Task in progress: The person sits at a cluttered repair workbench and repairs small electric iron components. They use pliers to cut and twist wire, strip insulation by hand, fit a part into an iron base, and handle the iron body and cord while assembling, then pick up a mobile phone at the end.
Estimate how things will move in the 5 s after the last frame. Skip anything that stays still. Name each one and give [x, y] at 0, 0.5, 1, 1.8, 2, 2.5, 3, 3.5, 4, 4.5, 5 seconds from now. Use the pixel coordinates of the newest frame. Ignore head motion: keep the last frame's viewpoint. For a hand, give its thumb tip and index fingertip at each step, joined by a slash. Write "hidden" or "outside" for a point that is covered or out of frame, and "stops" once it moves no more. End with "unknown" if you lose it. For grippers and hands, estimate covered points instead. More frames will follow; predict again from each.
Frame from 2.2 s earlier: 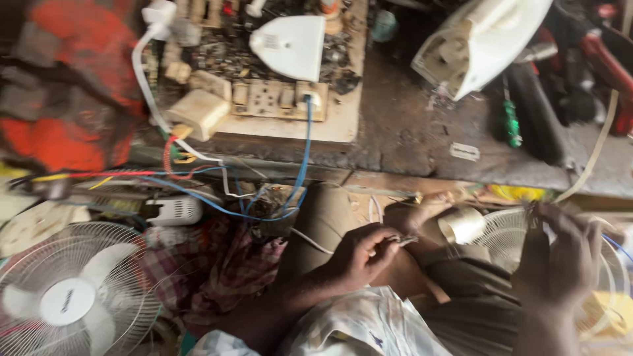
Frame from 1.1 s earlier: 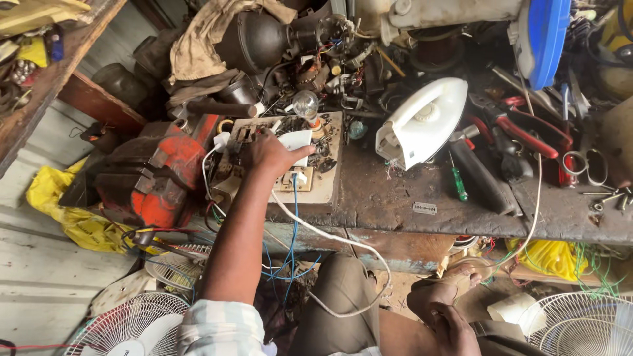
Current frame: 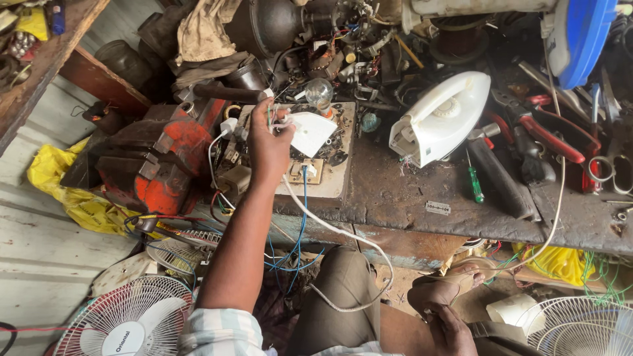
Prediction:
white power cord: [370, 243] [373, 245] [374, 245] [346, 308] [348, 308] [348, 304] [354, 304] [359, 305] [357, 302] [358, 304] [357, 310]
small ribbed white cord sleeve: hidden hidden hidden hidden [441, 355] [451, 346] outside outside outside [443, 354] outside
left hand: [293, 123]/[271, 93] [289, 111]/[269, 87] [277, 114]/[252, 88] [430, 342]/[437, 268] outside/[441, 282] [428, 345]/[433, 319] [422, 340]/[422, 270] outside/[438, 343] [429, 344]/[425, 337] [430, 351]/[433, 336] outside/[437, 354]
right hand: [425, 307]/[421, 291] [417, 312]/[421, 291] [414, 313]/[415, 297] outside/[452, 325] outside/[437, 333] [449, 353]/[451, 348] outside/[465, 345] outside/[459, 352] outside outside outside

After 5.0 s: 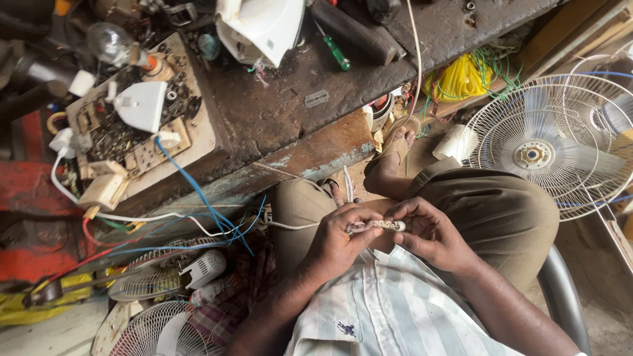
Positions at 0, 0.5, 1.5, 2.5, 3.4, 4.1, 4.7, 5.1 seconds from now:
small ribbed white cord sleeve: [389, 225] [397, 222] [412, 217] hidden hidden hidden [394, 255] hidden
left hand: [380, 232]/[378, 217] [380, 232]/[359, 178] [384, 222]/[385, 207] [366, 242]/[371, 232] [374, 246]/[369, 238] [369, 241]/[372, 240] [372, 250]/[368, 244] [367, 240]/[369, 234]
right hand: [400, 238]/[398, 219] [410, 257]/[411, 246] [402, 220]/[401, 215] [381, 250]/[370, 232] [390, 233]/[389, 226] [379, 247]/[368, 230] [389, 233]/[389, 254] [381, 254]/[377, 230]

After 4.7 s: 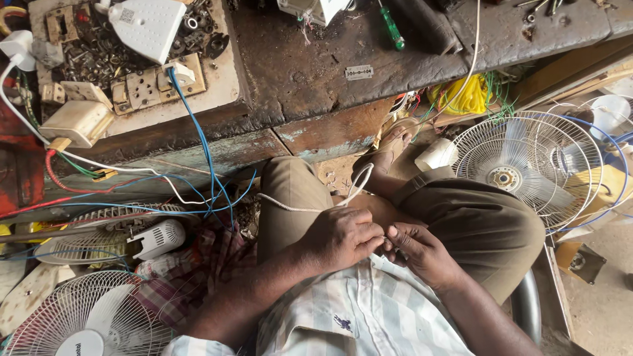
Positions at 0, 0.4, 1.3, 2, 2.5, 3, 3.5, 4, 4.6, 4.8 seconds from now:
left hand: [379, 242]/[375, 237] [373, 232]/[374, 227] [365, 233]/[360, 222] [369, 238]/[370, 218] [376, 242]/[376, 226] [366, 237]/[368, 227] [368, 240]/[365, 202] [364, 232]/[365, 224] [367, 231]/[366, 216] [369, 228]/[368, 217]
right hand: [392, 229]/[387, 249] [384, 248]/[387, 223] [394, 231]/[401, 227] [390, 232]/[394, 227] [382, 237]/[386, 231] [383, 234]/[388, 228] [388, 228]/[394, 224] [382, 233]/[386, 226] [389, 224]/[394, 218] [385, 224]/[389, 220]

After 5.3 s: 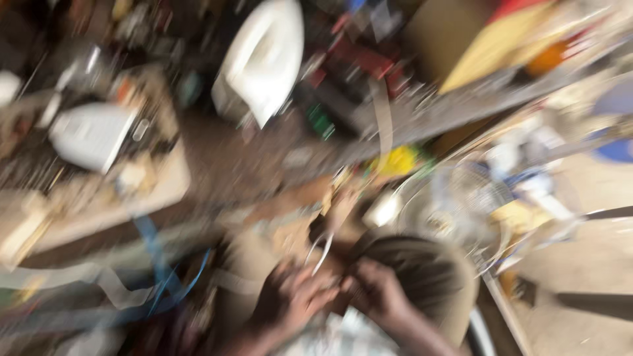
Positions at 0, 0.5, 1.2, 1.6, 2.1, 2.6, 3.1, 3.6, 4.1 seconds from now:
white power cord: [321, 252] [322, 244] [356, 319] [359, 346] [276, 347] outside outside [277, 348] [285, 352]
left hand: [329, 296]/[325, 281] [324, 275]/[324, 268] outside/[354, 345] outside outside outside outside outside outside
right hand: [343, 284]/[351, 287] [339, 274]/[347, 272] outside outside [396, 342]/[384, 346] outside outside/[399, 344] outside/[376, 336] outside

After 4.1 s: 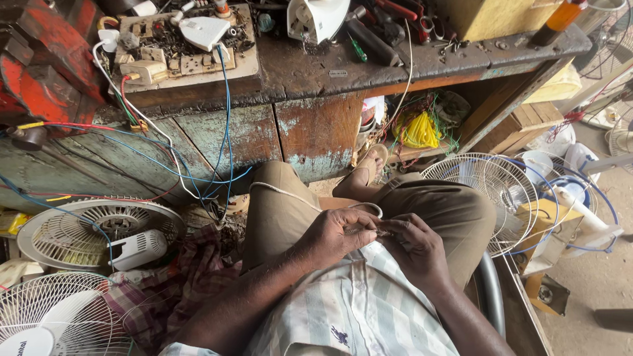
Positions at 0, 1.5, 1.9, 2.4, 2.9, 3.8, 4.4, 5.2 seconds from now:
left hand: [373, 236]/[374, 233] [373, 230]/[373, 226] [369, 225]/[370, 221] [372, 229]/[371, 226] [374, 230]/[372, 226] [374, 231]/[372, 225] [375, 237]/[377, 223] [366, 226]/[372, 205]
right hand: [381, 240]/[381, 224] [393, 232]/[394, 221] [396, 236]/[399, 227] [391, 237]/[394, 225] [390, 240]/[391, 230] [385, 238]/[390, 224] [390, 240]/[385, 222] [388, 237]/[391, 223]

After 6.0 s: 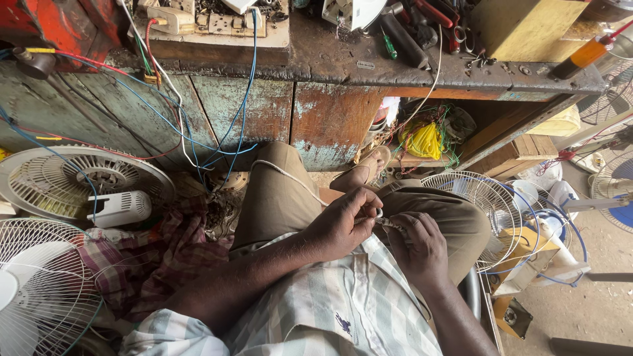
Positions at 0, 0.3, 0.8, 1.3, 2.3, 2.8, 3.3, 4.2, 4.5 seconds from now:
small ribbed white cord sleeve: [390, 223] [385, 224] [395, 232] hidden hidden hidden hidden [404, 224] [410, 222]
left hand: [372, 221]/[376, 208] [373, 223]/[379, 209] [372, 222]/[374, 206] [375, 222]/[376, 209] [375, 224]/[373, 215] [375, 225]/[373, 221] [378, 237]/[380, 230] [379, 222]/[381, 215] [378, 212]/[380, 205]
right hand: [387, 231]/[394, 220] [386, 233]/[389, 219] [382, 236]/[391, 218] [383, 232]/[386, 220] [381, 230]/[384, 219] [392, 232]/[395, 223] [396, 242]/[397, 230] [400, 243]/[414, 206] [422, 238]/[426, 219]

